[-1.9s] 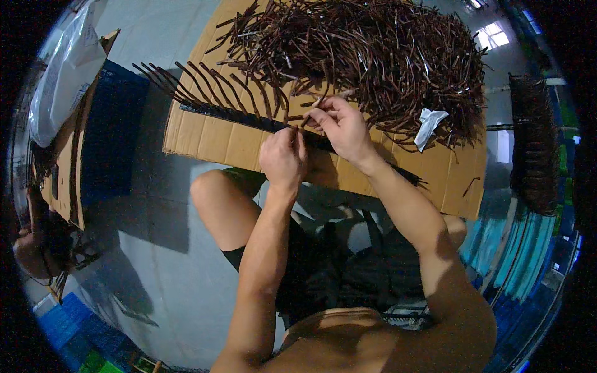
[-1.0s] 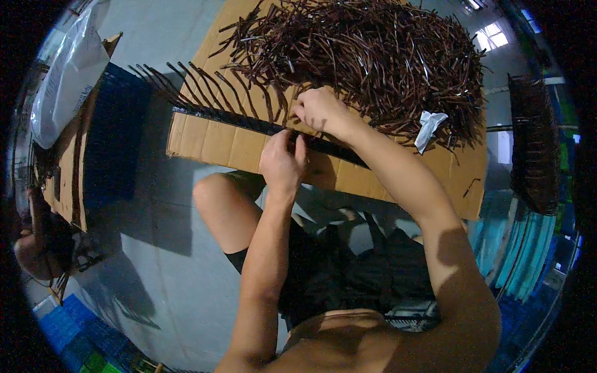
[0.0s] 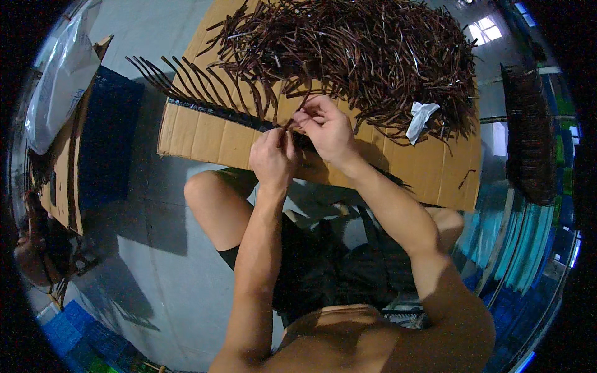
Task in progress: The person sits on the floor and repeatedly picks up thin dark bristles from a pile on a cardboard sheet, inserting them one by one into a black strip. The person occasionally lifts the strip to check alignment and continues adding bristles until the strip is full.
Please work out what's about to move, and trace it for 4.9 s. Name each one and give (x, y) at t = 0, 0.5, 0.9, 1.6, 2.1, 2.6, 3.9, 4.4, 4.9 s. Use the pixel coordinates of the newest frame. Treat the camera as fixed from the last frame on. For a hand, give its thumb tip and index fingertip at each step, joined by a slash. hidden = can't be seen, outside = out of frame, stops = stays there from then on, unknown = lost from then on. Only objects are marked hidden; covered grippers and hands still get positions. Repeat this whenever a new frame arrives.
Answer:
curved brown bristle: (300, 107) (307, 105) (278, 111) hidden hidden hidden hidden hidden hidden
curved brown bristle: hidden hidden hidden (302, 104) (284, 117) hidden hidden hidden hidden
curved brown bristle: hidden hidden hidden hidden hidden (303, 101) (312, 106) (287, 111) (291, 108)
left hand: (288, 132)/(283, 133) (288, 133)/(283, 135) (287, 136)/(282, 136) (289, 132)/(283, 133) (284, 136)/(280, 135) (291, 136)/(285, 133) (289, 134)/(285, 134) (297, 142)/(288, 140) (302, 133)/(296, 135)
right hand: (297, 113)/(302, 107) (298, 120)/(303, 115) (288, 134)/(288, 122) (298, 111)/(305, 97) (287, 132)/(289, 124) (299, 112)/(306, 112) (296, 126)/(300, 118) (321, 106)/(331, 97) (315, 122)/(312, 119)

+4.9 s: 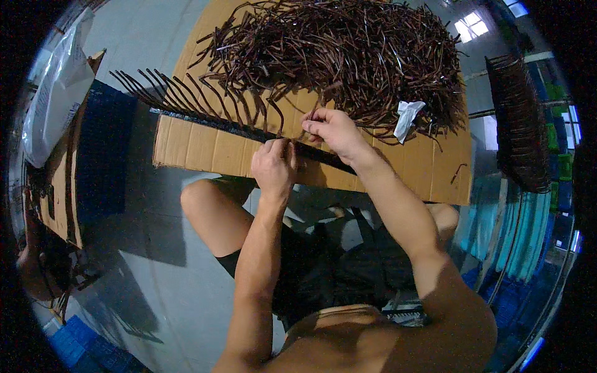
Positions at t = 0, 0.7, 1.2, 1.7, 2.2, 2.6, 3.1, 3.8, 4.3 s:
curved brown bristle: (312, 113) (282, 115) (278, 114) hidden hidden hidden hidden hidden hidden
curved brown bristle: hidden hidden hidden hidden (324, 120) (305, 114) (295, 128) (292, 119) (299, 120)
curved brown bristle: hidden hidden hidden hidden hidden hidden hidden (347, 124) (324, 123)
left hand: (291, 138)/(285, 140) (279, 136)/(273, 140) (287, 142)/(282, 139) (289, 145)/(283, 141) (292, 144)/(286, 142) (290, 144)/(287, 143) (287, 145)/(284, 145) (303, 150)/(296, 150) (305, 151)/(300, 153)
right hand: (304, 127)/(301, 124) (306, 109)/(301, 102) (302, 127)/(299, 119) (291, 142)/(291, 134) (318, 132)/(322, 124) (296, 127)/(295, 120) (294, 138)/(294, 131) (345, 126)/(351, 127) (317, 136)/(319, 127)

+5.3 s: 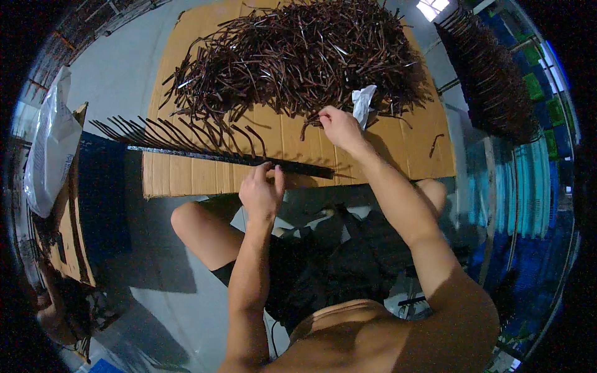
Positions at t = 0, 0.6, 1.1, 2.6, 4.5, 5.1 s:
black pinned strip: (233, 159) (234, 162) (227, 161) (223, 163) stops
curved brown bristle: (259, 140) (275, 143) hidden hidden hidden hidden
curved brown bristle: (311, 121) (314, 140) (303, 144) (296, 141) hidden hidden
left hand: (277, 168)/(269, 165) (289, 173)/(284, 169) (290, 170)/(285, 172) (283, 174)/(278, 178) (272, 173)/(264, 171) (272, 173)/(266, 171)
right hand: (320, 117)/(321, 114) (305, 152)/(306, 146) (290, 164)/(292, 160) (283, 164)/(284, 160) (366, 115)/(365, 107) (302, 140)/(303, 140)

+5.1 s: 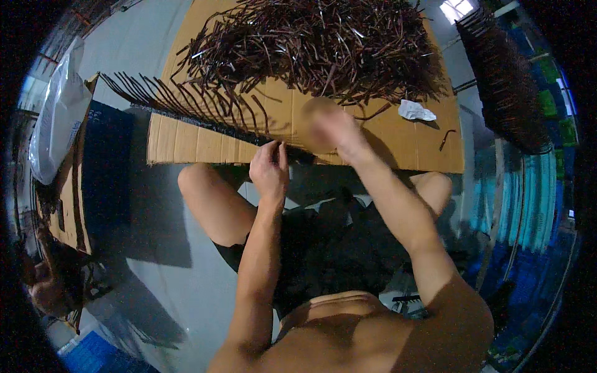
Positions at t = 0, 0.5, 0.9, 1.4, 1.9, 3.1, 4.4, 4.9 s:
black pinned strip: (229, 131) (222, 127) (220, 127) (224, 127) (219, 128) (214, 127) stops
curved brown bristle: hidden (302, 117) (305, 117) (284, 120) (283, 119) hidden hidden hidden
curved brown bristle: hidden hidden hidden hidden hidden (319, 118) (280, 119) (278, 119)
left hand: (282, 145)/(276, 143) (282, 146)/(277, 142) (282, 145)/(278, 144) (289, 152)/(282, 149) (292, 155)/(289, 148) stops
right hand: (316, 115)/(316, 116) (286, 135)/(291, 132) (289, 136)/(292, 133) (318, 102)/(314, 94) (309, 135)/(311, 125) (308, 137)/(310, 131) (302, 135)/(304, 130) (293, 146)/(295, 138)

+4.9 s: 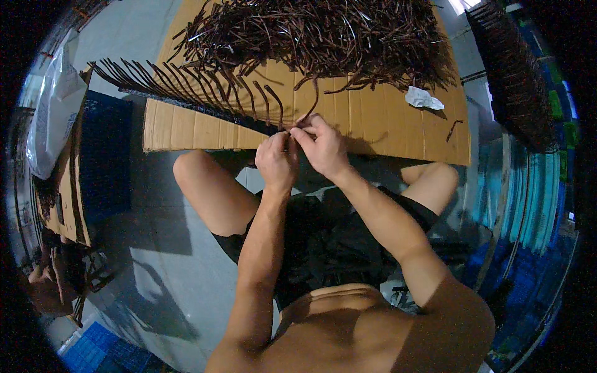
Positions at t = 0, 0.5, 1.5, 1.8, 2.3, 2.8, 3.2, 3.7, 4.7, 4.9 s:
black pinned strip: (207, 110) (200, 109) (312, 102) (448, 158) (511, 169) (510, 137) (510, 137) (510, 137) hidden hidden
black pinned strip: hidden hidden hidden hidden hidden hidden hidden (477, 288) (434, 187) (428, 193)
curved brown bristle: (312, 105) (267, 111) hidden hidden hidden hidden hidden hidden hidden hidden
left hand: (292, 136)/(288, 134) (273, 132)/(266, 133) (348, 166)/(343, 156) (274, 137)/(273, 121) (471, 154)/(468, 136) (471, 119)/(468, 118) (369, 129)/(366, 145) (332, 144)/(334, 151) (417, 196)/(410, 142) (376, 162)/(369, 137)
right hand: (294, 131)/(297, 123) (325, 78)/(323, 74) (350, 111)/(339, 112) (472, 171)/(463, 165) (514, 174)/(514, 170) (506, 156)/(506, 158) (489, 282)/(498, 285) (503, 273)/(510, 280) (442, 201)/(445, 190) (437, 211)/(435, 197)

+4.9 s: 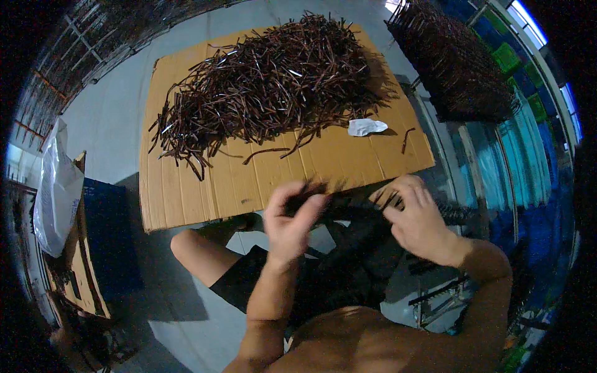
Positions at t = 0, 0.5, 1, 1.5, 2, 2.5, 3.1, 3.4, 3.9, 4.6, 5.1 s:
black pinned strip: (373, 211) (299, 183) (288, 182) (282, 180) (278, 179) (277, 180) (279, 179) (276, 182) (258, 183) (261, 182) (251, 182)
curved brown bristle: hidden hidden hidden hidden (200, 170) (195, 179) (190, 176) (188, 180) (170, 182) (169, 184) (163, 180)
curved brown bristle: hidden hidden hidden hidden hidden hidden (206, 169) (192, 179) (178, 177) (177, 178) (171, 174)
curved brown bristle: hidden hidden hidden hidden hidden hidden hidden hidden (197, 175) (197, 172) (180, 168)
left hand: (313, 203)/(301, 186) (198, 208)/(194, 206) (197, 197)/(196, 196) (200, 194)/(198, 196) (203, 192)/(202, 197) (203, 192)/(203, 196) (213, 191)/(209, 191) (208, 194)/(206, 196) (201, 194)/(200, 197) (201, 193)/(201, 199) (199, 194)/(197, 194)
right hand: (395, 222)/(388, 210) (268, 201)/(261, 194) (279, 151)/(272, 144) (307, 133)/(304, 130) (202, 181)/(203, 177) (199, 187)/(198, 180) (200, 174)/(203, 176) (200, 191)/(197, 186) (194, 182)/(197, 177) (194, 182)/(196, 181) (206, 164)/(207, 155)

